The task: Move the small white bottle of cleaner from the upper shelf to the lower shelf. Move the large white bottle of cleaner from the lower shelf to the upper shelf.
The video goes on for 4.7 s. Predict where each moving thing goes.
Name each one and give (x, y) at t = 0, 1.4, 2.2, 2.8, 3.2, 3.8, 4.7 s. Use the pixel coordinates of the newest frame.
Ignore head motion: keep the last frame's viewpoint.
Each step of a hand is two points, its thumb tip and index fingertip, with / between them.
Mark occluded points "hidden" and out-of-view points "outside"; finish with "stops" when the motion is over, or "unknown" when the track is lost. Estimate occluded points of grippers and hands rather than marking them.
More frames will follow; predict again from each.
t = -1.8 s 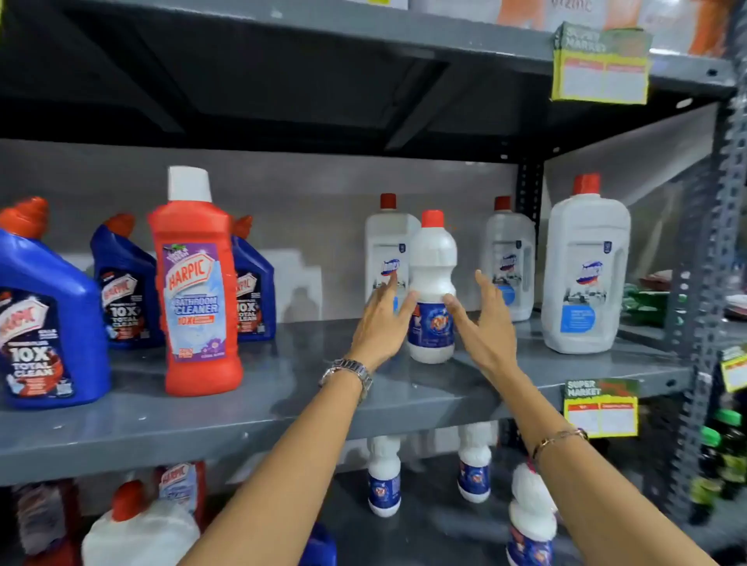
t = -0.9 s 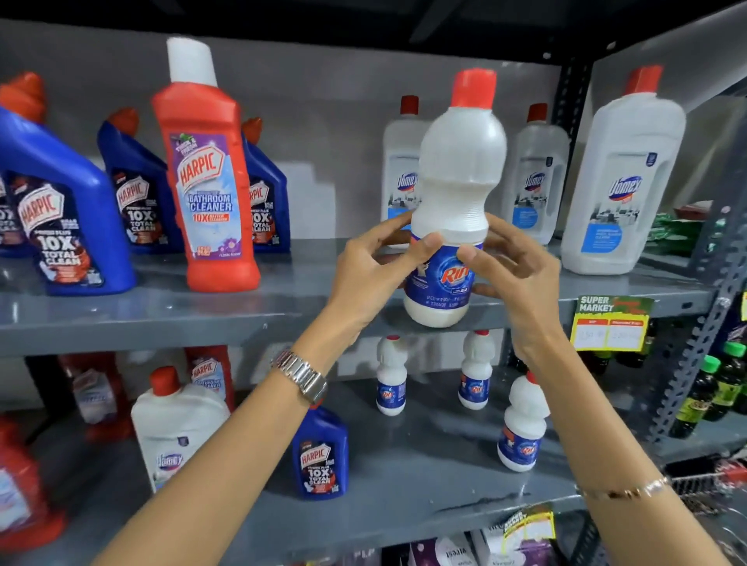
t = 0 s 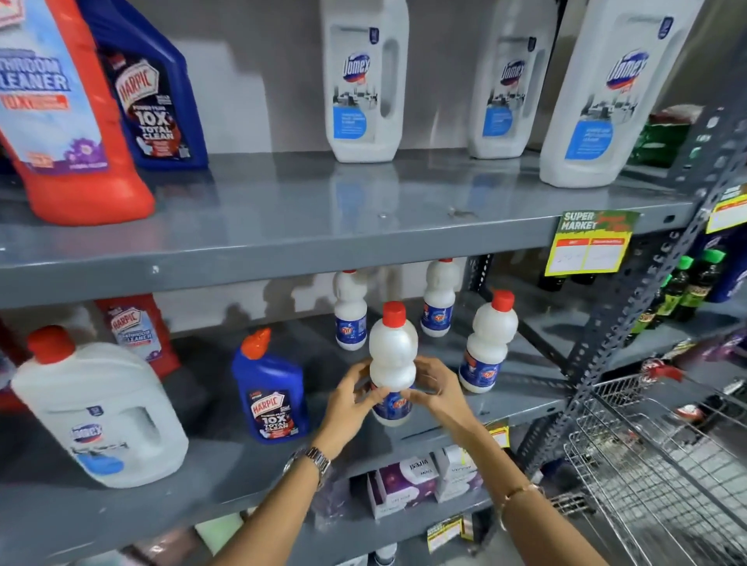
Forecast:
large white Domex cleaner bottle: (103, 411) (103, 411) (100, 415) outside outside (404, 26) (290, 158)
left hand: (388, 389)/(377, 361) (187, 426)/(178, 416) (73, 427)/(58, 399) outside unknown
right hand: (402, 396)/(405, 362) (256, 424)/(261, 402) (113, 417)/(139, 369) outside/(31, 348) outside outside outside

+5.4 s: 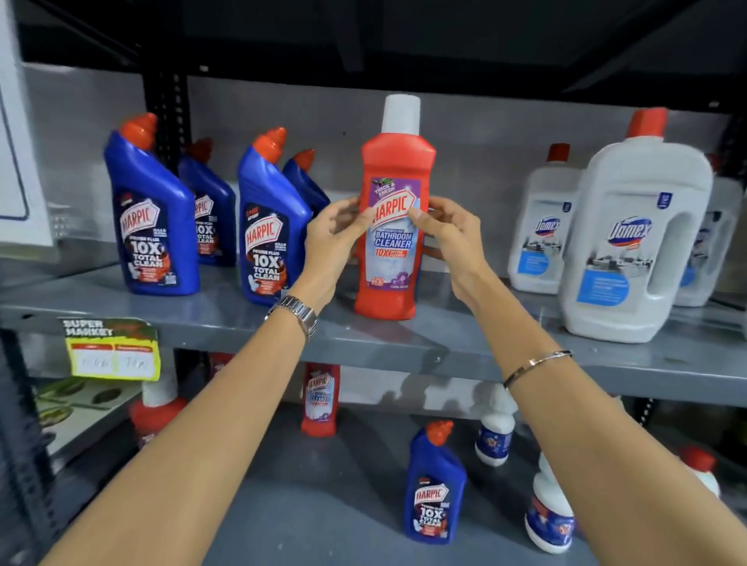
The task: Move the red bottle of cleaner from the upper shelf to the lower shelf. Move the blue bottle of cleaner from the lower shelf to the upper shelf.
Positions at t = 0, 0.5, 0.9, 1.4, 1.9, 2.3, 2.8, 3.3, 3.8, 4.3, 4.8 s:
red Harpic bathroom cleaner bottle: (393, 216) (300, 243) (258, 473) (287, 460) (289, 460) (289, 461) (296, 465) stops
blue Harpic toilet cleaner bottle: (434, 484) (434, 484) (434, 484) (434, 484) (434, 484) (434, 484) (434, 484) (433, 481) (428, 502) (414, 342) (400, 226)
left hand: (370, 210)/(365, 203) (266, 236)/(263, 215) (236, 480)/(235, 455) (272, 466)/(271, 447) (273, 467)/(273, 447) (270, 470)/(265, 447) (392, 492)/(383, 470) (420, 480)/(409, 459) (415, 496)/(411, 477) (387, 325)/(381, 292) (383, 201)/(377, 194)
right hand: (412, 212)/(415, 204) (331, 251)/(337, 231) (273, 482)/(283, 452) (299, 466)/(306, 450) (303, 468)/(313, 449) (302, 471)/(315, 449) (445, 484)/(464, 462) (450, 482)/(457, 459) (446, 495)/(452, 471) (453, 321)/(463, 288) (420, 198)/(426, 184)

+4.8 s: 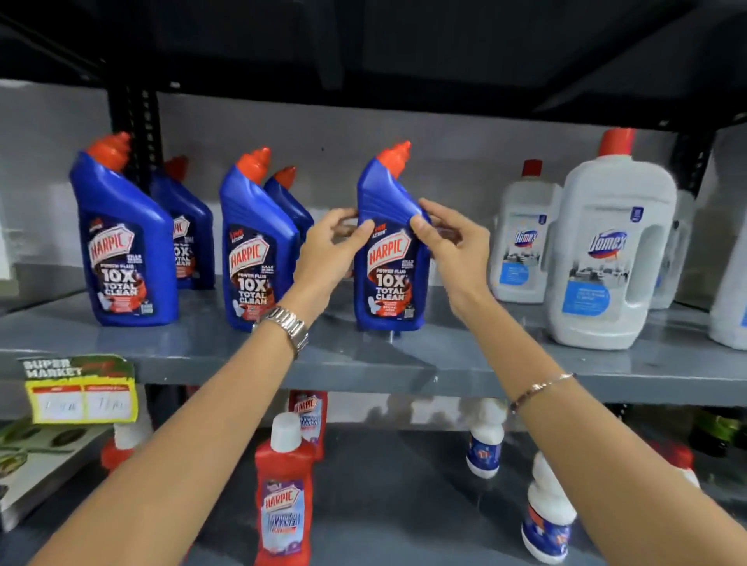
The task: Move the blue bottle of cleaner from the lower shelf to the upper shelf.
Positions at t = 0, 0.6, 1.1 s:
right hand: (411, 217)/(415, 203) (406, 233)/(411, 217) (409, 238)/(417, 219)

